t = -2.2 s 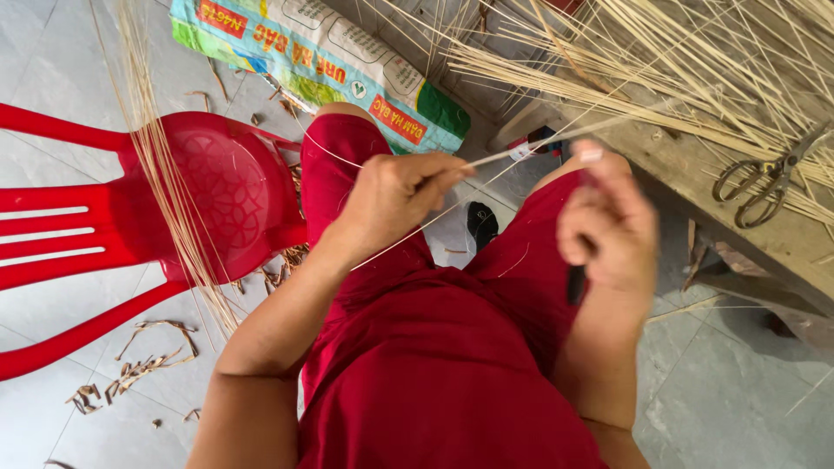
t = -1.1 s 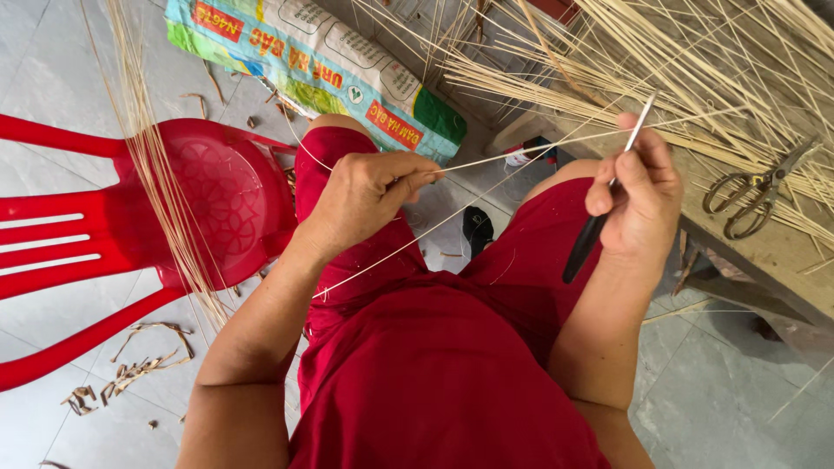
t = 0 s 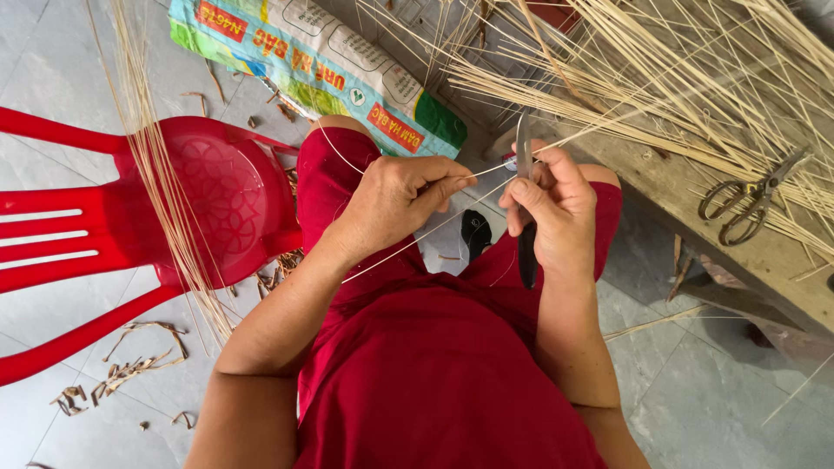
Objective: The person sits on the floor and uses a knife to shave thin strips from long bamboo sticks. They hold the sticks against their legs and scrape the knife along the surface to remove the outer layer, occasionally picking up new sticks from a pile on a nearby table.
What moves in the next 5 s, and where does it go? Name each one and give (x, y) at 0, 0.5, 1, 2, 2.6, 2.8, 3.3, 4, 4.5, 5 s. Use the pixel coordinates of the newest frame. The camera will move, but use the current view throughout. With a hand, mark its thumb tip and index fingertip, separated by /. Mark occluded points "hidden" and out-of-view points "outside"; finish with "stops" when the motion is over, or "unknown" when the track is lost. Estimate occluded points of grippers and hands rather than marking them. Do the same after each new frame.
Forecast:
black-handled knife: (525, 202) (545, 203) (514, 210) (525, 203) (540, 195) (557, 197) (682, 215) (550, 193) (517, 205) (642, 207)
thin bamboo strip: (493, 168) (490, 156) (495, 155) (505, 148) (510, 138) (508, 140) (490, 130) (500, 142) (486, 149) (443, 153)
left hand: (464, 184)/(469, 178) (456, 175)/(461, 170) (451, 169)/(456, 158) (477, 167)/(481, 154) (476, 161)/(480, 157) (471, 160)/(477, 157) (456, 158)/(464, 150) (461, 158)/(464, 152) (464, 159)/(465, 150) (424, 159)/(425, 149)
right hand: (522, 179)/(526, 148) (546, 182)/(561, 138) (512, 191)/(516, 139) (524, 180)/(530, 130) (550, 165)/(585, 108) (579, 159)/(610, 111) (749, 180)/(774, 155) (556, 161)/(566, 112) (515, 179)/(513, 135) (681, 164)/(676, 135)

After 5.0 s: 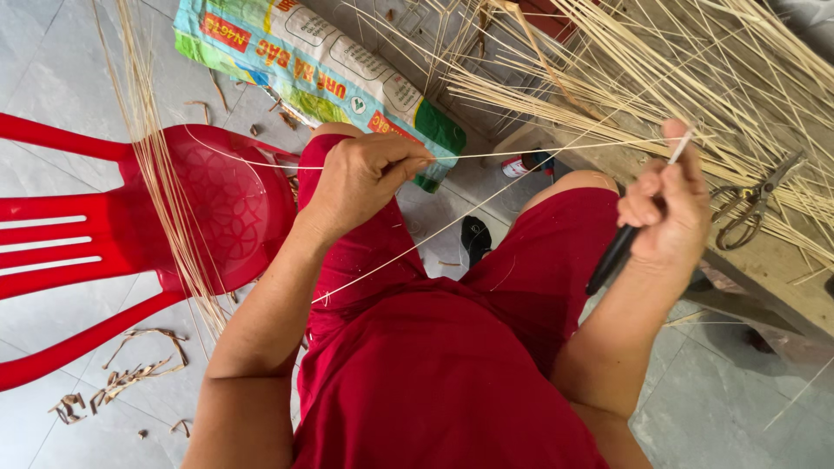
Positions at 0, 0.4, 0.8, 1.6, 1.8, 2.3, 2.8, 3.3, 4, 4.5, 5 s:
black-handled knife: (641, 211) (672, 214) (617, 201) (505, 206) (512, 213) (559, 200) (572, 202) (516, 208) (508, 209) (588, 196) (634, 199)
thin bamboo strip: (443, 158) (415, 135) (380, 127) (484, 149) (467, 160) (389, 148) (394, 162) (435, 168) (394, 189) (361, 180) (337, 172)
left hand: (424, 163)/(426, 154) (410, 141)/(413, 130) (372, 109)/(366, 82) (474, 153)/(478, 144) (458, 164)/(461, 158) (378, 162)/(383, 150) (381, 169)/(392, 162) (451, 170)/(459, 155) (436, 184)/(443, 172) (371, 176)/(378, 178) (341, 174)/(351, 175)
right hand: (679, 168)/(673, 140) (730, 173)/(750, 139) (646, 156)/(639, 132) (497, 187)/(498, 128) (507, 186)/(501, 136) (562, 167)/(559, 121) (578, 165)/(577, 120) (512, 179)/(503, 139) (507, 178)/(500, 141) (601, 157)/(601, 122) (663, 161)/(669, 130)

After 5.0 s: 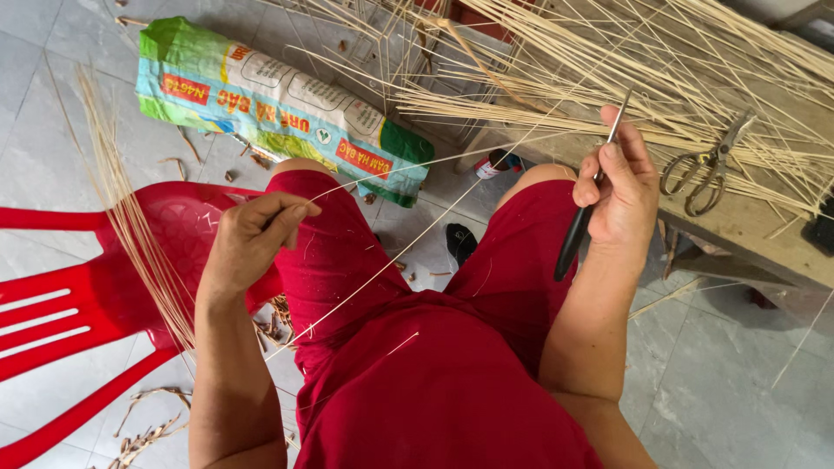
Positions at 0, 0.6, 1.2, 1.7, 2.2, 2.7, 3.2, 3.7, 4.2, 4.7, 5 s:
black-handled knife: (593, 186) (665, 183) (646, 120) stops
metal scissors: (708, 165) (708, 165) (708, 165) (708, 162) (707, 163) (720, 185) (584, 146) (544, 108) (653, 137) (689, 164) (676, 167)
thin bamboo strip: (300, 206) (280, 193) (330, 183) (326, 180) (331, 180) (337, 180) (350, 188) (364, 201) (350, 184) (343, 166) (350, 163)
left hand: (304, 208)/(315, 207) (278, 199)/(293, 201) (324, 192)/(338, 192) (323, 183)/(338, 186) (329, 184)/(343, 187) (333, 185)/(348, 187) (344, 196)/(359, 197) (357, 206)/(372, 207) (351, 189)/(363, 180) (340, 172)/(350, 164) (348, 171)/(357, 157)
right hand: (612, 146)/(613, 114) (700, 139)/(708, 117) (663, 91)/(671, 79) (682, 179)/(715, 166) (684, 190)/(715, 180) (716, 183)/(745, 181) (605, 184)/(589, 149) (581, 134)/(562, 109) (638, 143)/(668, 129) (672, 170)/(701, 158) (626, 136)/(654, 121)

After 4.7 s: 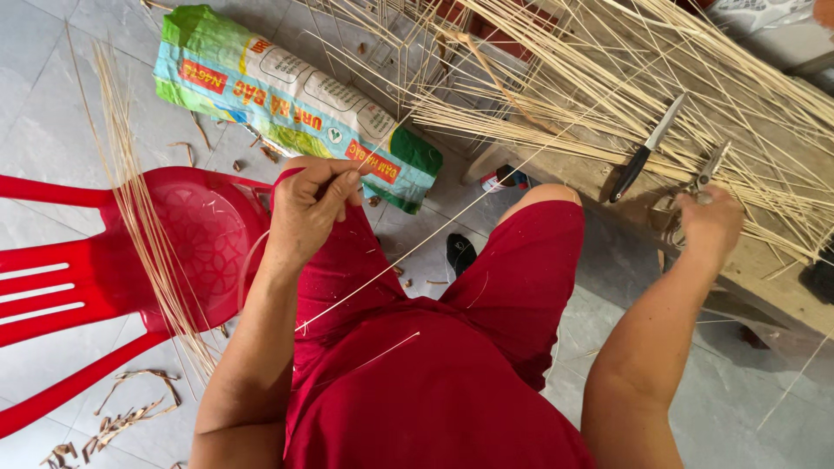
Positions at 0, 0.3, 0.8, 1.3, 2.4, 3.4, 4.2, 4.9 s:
black-handled knife: (646, 147) (650, 143) (682, 163) (571, 143) (462, 216) (524, 191) (491, 198) (464, 214)
thin bamboo strip: (357, 168) (365, 165) (368, 166) (431, 190) (430, 174) (456, 161) (464, 164) (480, 161)
left hand: (354, 174)/(364, 166) (362, 173)/(372, 160) (371, 168)/(377, 148) (462, 182)/(468, 168) (427, 179)/(432, 174) (415, 186)/(424, 187) (421, 193)/(430, 198) (426, 186)/(435, 190)
right hand: (676, 195)/(706, 186) (634, 158)/(663, 146) (648, 174)/(678, 155) (546, 150)/(538, 143) (459, 207)/(450, 156) (520, 179)/(518, 130) (494, 185)/(486, 145) (463, 213)/(451, 172)

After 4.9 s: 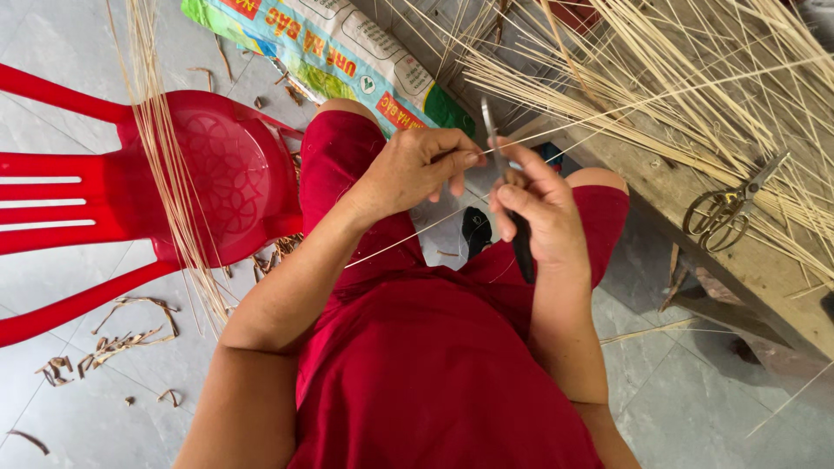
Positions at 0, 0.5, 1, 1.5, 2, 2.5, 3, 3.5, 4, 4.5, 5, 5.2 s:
black-handled knife: (508, 190) (513, 189) (533, 179) (584, 182) (504, 181) (556, 176) (574, 180) (505, 187) (597, 172) (602, 167) (585, 172) (580, 170)
thin bamboo strip: (534, 137) (525, 144) (490, 136) (470, 148) (517, 132) (490, 147) (469, 147) (465, 152) (423, 150) (231, 139) (159, 229) (173, 238)
left hand: (472, 155)/(479, 160) (448, 162)/(456, 169) (432, 171)/(438, 164) (383, 170)/(393, 164) (464, 170)/(465, 149) (431, 167)/(432, 155) (411, 164)/(415, 149) (442, 164)/(447, 149) (398, 164)/(405, 150) (235, 142)/(244, 127) (153, 212)/(156, 213) (166, 227)/(165, 226)
right hand: (505, 190)/(498, 145) (514, 186)/(507, 141) (532, 169)/(529, 127) (584, 164)/(584, 122) (498, 174)/(490, 137) (558, 156)/(552, 120) (574, 159)/(572, 121) (502, 181)/(495, 138) (605, 151)/(604, 115) (616, 147)/(614, 124) (597, 149)/(592, 131) (592, 146)/(586, 129)

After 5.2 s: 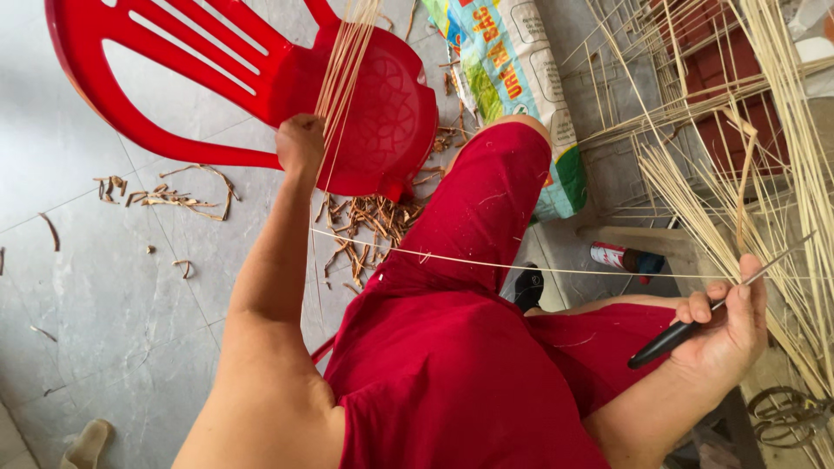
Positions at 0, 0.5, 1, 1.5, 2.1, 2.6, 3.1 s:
black-handled knife: (719, 302) (705, 303) (706, 306) (705, 307) (703, 305) (700, 305) (698, 320)
thin bamboo strip: (317, 130) (310, 142) (307, 150) (303, 150) (298, 156) (297, 165) hidden
left hand: (319, 118)/(316, 117) (309, 136)/(309, 137) (304, 150)/(305, 151) (304, 147)/(305, 147) (294, 158)/(295, 160) (289, 172)/(288, 175) (382, 142)/(378, 129)
right hand: (748, 289)/(749, 272) (737, 285)/(738, 268) (737, 287)/(740, 269) (736, 290)/(737, 272) (734, 289)/(734, 273) (729, 288)/(731, 268) (740, 299)/(746, 278)

